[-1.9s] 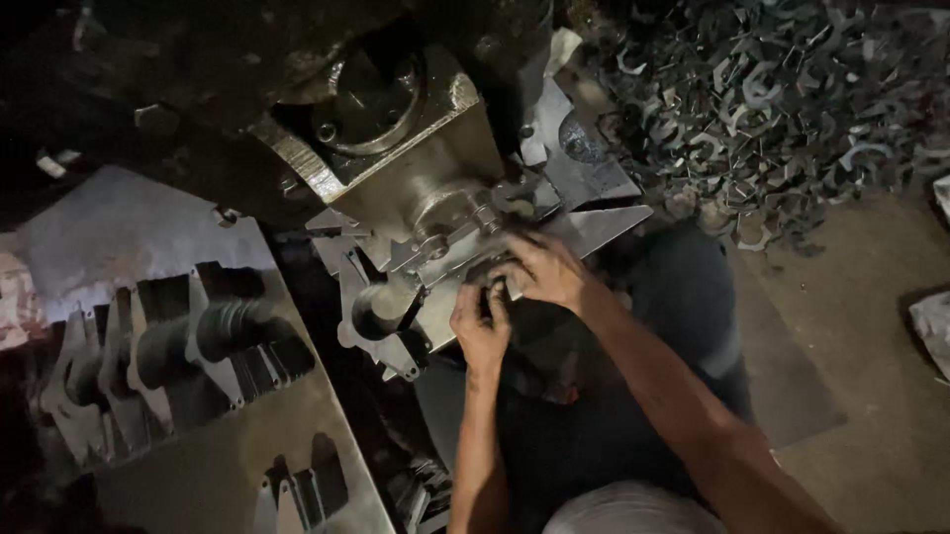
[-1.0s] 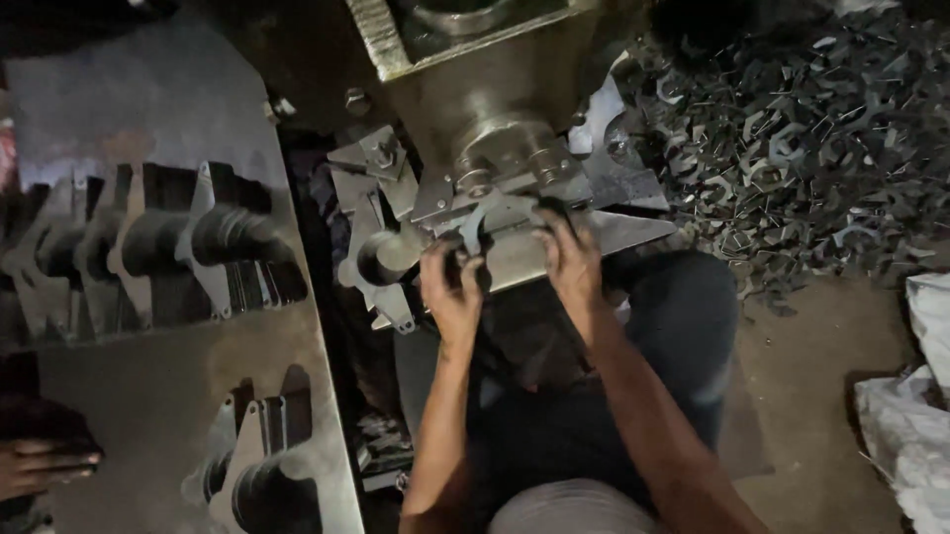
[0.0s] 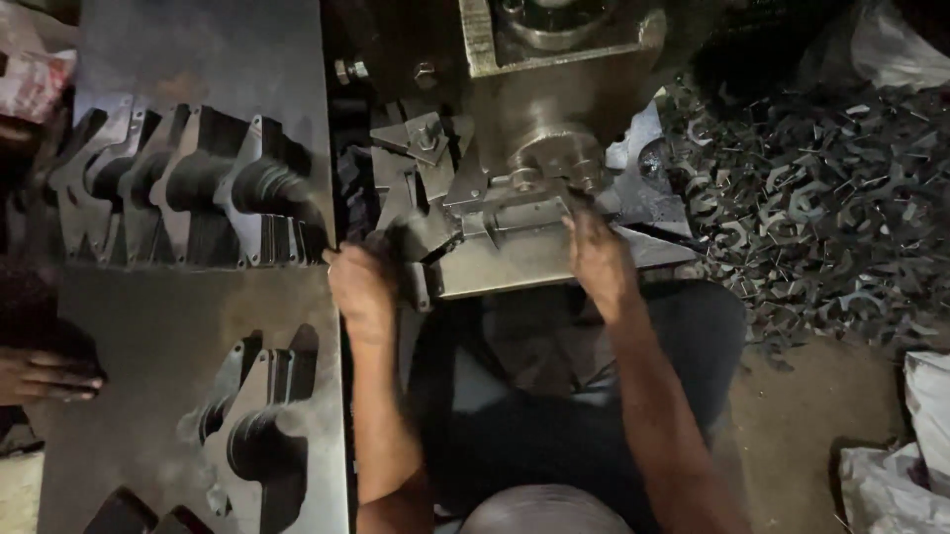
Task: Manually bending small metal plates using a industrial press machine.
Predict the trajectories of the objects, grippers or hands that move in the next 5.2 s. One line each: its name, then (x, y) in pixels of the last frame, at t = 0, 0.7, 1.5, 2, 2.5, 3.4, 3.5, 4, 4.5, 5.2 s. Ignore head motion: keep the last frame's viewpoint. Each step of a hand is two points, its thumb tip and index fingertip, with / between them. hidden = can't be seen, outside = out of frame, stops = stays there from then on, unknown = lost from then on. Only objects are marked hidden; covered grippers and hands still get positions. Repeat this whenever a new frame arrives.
flat curved metal plate: (389, 234) (483, 249) (480, 222) (532, 228) (534, 244) (557, 226) (563, 215) (581, 203) (534, 213) (547, 209)
left hand: (381, 245)/(364, 248) (486, 247)/(489, 258) (485, 254)/(484, 257) (514, 240)/(502, 215) (505, 246)/(504, 235) (524, 275)/(522, 268) (525, 280)/(520, 276) (552, 232)/(558, 210) (515, 243)/(500, 217) (489, 237)/(493, 232)
right hand: (570, 226)/(578, 222) (528, 275)/(519, 298) (519, 245)/(518, 261) (577, 241)/(556, 256) (563, 275)/(547, 281) (545, 255)/(542, 234) (545, 246)/(563, 211) (575, 246)/(599, 221) (565, 249)/(577, 223) (579, 221)/(575, 207)

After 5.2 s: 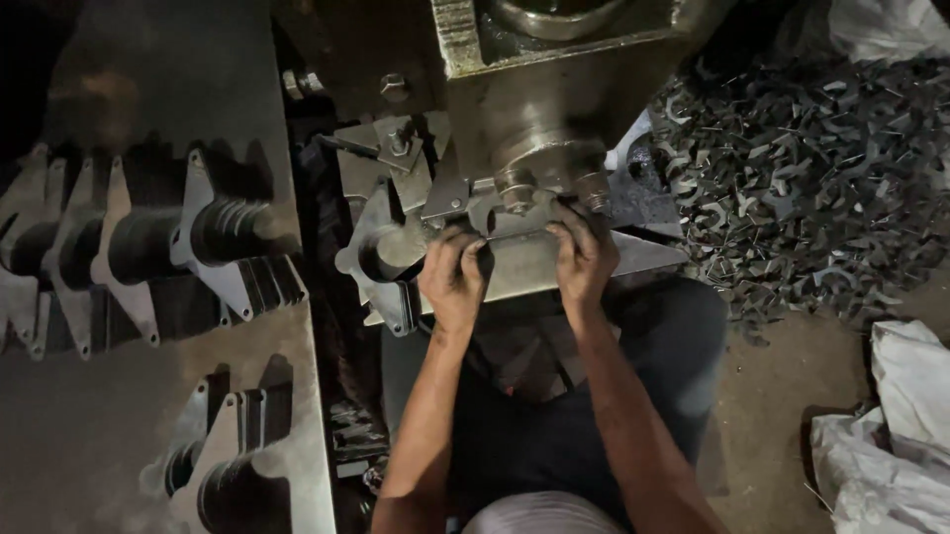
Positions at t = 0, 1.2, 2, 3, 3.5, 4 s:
flat curved metal plate: (353, 261) (357, 231) (368, 213) (449, 224) (497, 243) (446, 231)
left hand: (469, 242)/(473, 237) (337, 246)/(336, 256) (376, 234)/(335, 218) (452, 252)/(449, 251) (469, 269)/(446, 250) (448, 228)/(448, 216)
right hand: (563, 222)/(559, 207) (717, 190)/(683, 212) (493, 286)/(483, 294) (490, 245)/(489, 267) (530, 220)/(524, 249) (553, 244)/(523, 227)

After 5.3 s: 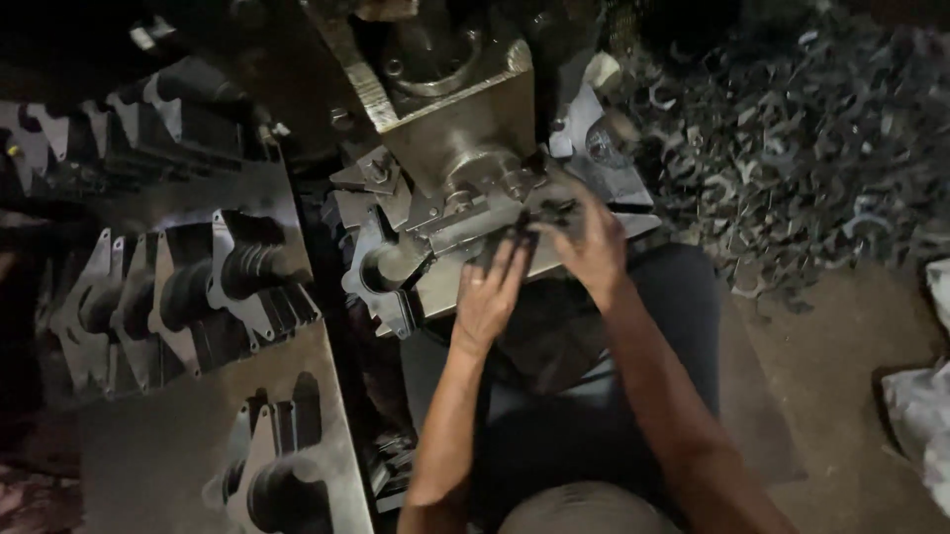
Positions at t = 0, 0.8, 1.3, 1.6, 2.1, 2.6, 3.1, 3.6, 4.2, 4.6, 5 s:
flat curved metal plate: (543, 202) (500, 194) (498, 191) (498, 192) (496, 187) hidden hidden hidden hidden hidden hidden
flat curved metal plate: (359, 277) (359, 277) (359, 277) (359, 277) (357, 255) (361, 237) (468, 241) (442, 225) (460, 230) (480, 219) (494, 230)
left hand: (511, 272)/(519, 243) (469, 242)/(463, 235) (470, 236)/(464, 233) (470, 231)/(462, 227) (417, 295)/(378, 259) (337, 270)/(339, 276) (471, 255)/(465, 265) (454, 249)/(455, 253) (474, 261)/(457, 252) (465, 225)/(463, 209) (476, 237)/(478, 230)
right hand: (531, 232)/(555, 184) (543, 218)/(539, 199) (549, 209)/(541, 196) (541, 205)/(544, 192) (553, 213)/(562, 204) (566, 219)/(580, 222) (512, 285)/(511, 308) (489, 239)/(496, 256) (510, 222)/(491, 247) (542, 216)/(531, 218) (534, 252)/(528, 260)

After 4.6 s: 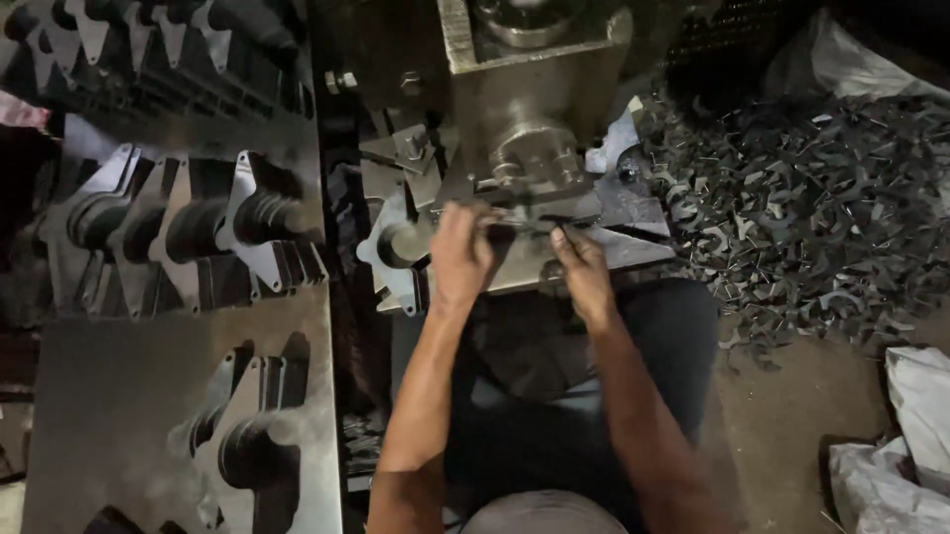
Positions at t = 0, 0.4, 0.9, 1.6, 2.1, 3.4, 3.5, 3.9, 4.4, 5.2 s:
flat curved metal plate: (505, 221) (518, 234) (530, 228) (556, 224) (573, 203) (515, 193) (512, 190) (507, 190) hidden hidden
flat curved metal plate: (374, 249) (374, 249) (374, 249) (374, 249) (374, 249) (374, 249) (374, 249) (380, 219) (479, 254) (469, 222)
left hand: (486, 225)/(488, 209) (492, 240)/(495, 233) (507, 260)/(507, 254) (506, 268)/(503, 261) (550, 230)/(563, 195) (481, 229)/(482, 226) (479, 226)/(477, 220) (356, 249)/(351, 257) (460, 253)/(442, 256) (472, 249)/(467, 248)
right hand: (559, 231)/(546, 232) (549, 264)/(542, 271) (545, 269)/(534, 256) (538, 252)/(531, 240) (566, 249)/(585, 223) (558, 215)/(559, 200) (552, 219)/(568, 205) (547, 229)/(559, 227) (538, 271)/(532, 292) (513, 231)/(510, 250)

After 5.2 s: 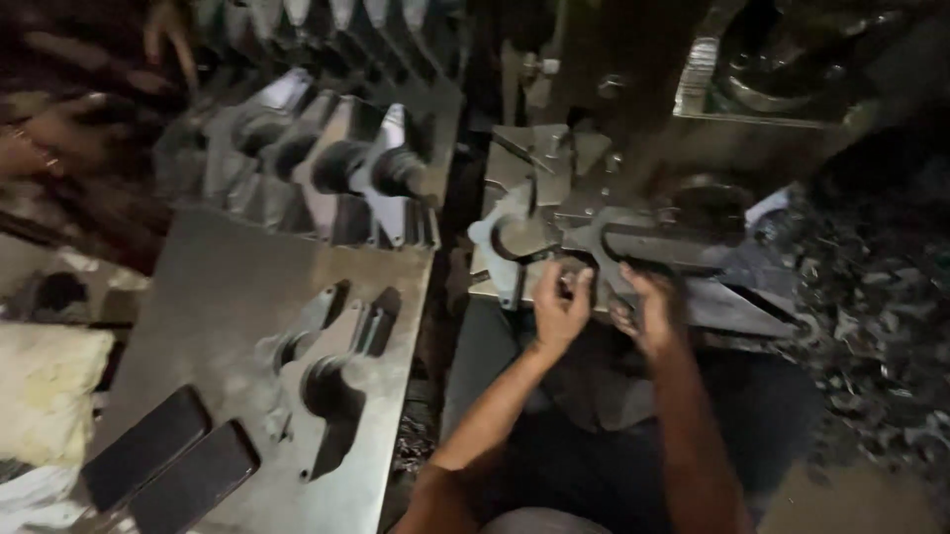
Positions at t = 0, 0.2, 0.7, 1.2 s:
flat curved metal plate: (589, 242) (613, 263) (602, 223) (590, 219)
left hand: (587, 270)/(581, 267) (596, 277)/(587, 250) (612, 232)/(611, 220) (596, 228)/(589, 213)
right hand: (632, 265)/(620, 282) (678, 262)/(651, 272) (685, 269)/(694, 259) (683, 256)/(700, 257)

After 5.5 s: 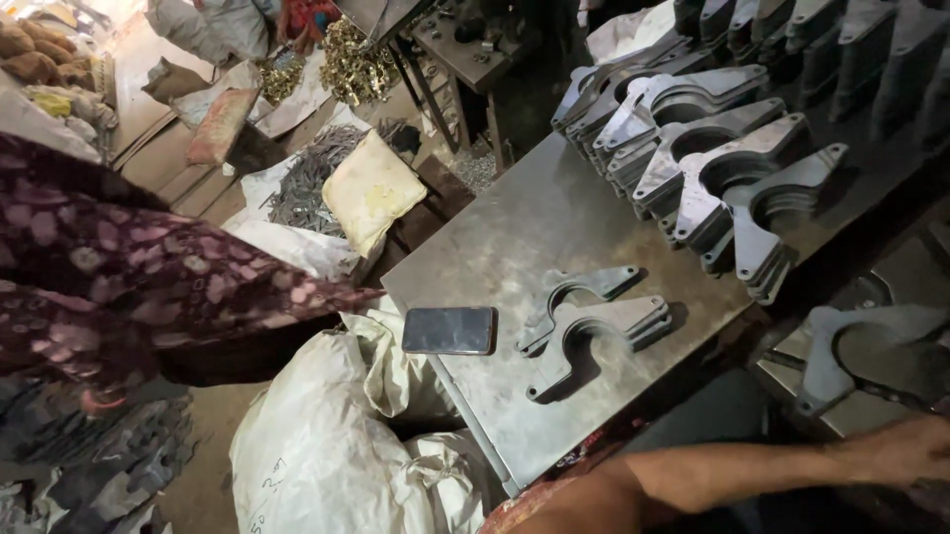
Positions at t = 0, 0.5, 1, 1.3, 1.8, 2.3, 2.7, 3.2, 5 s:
flat curved metal plate: (828, 329) (828, 329) (828, 329) (828, 329) (828, 329) (828, 329) (828, 329) (828, 329) (804, 289)
left hand: outside outside outside (948, 470)/outside outside outside outside/(932, 476) outside (797, 292)/(781, 281)

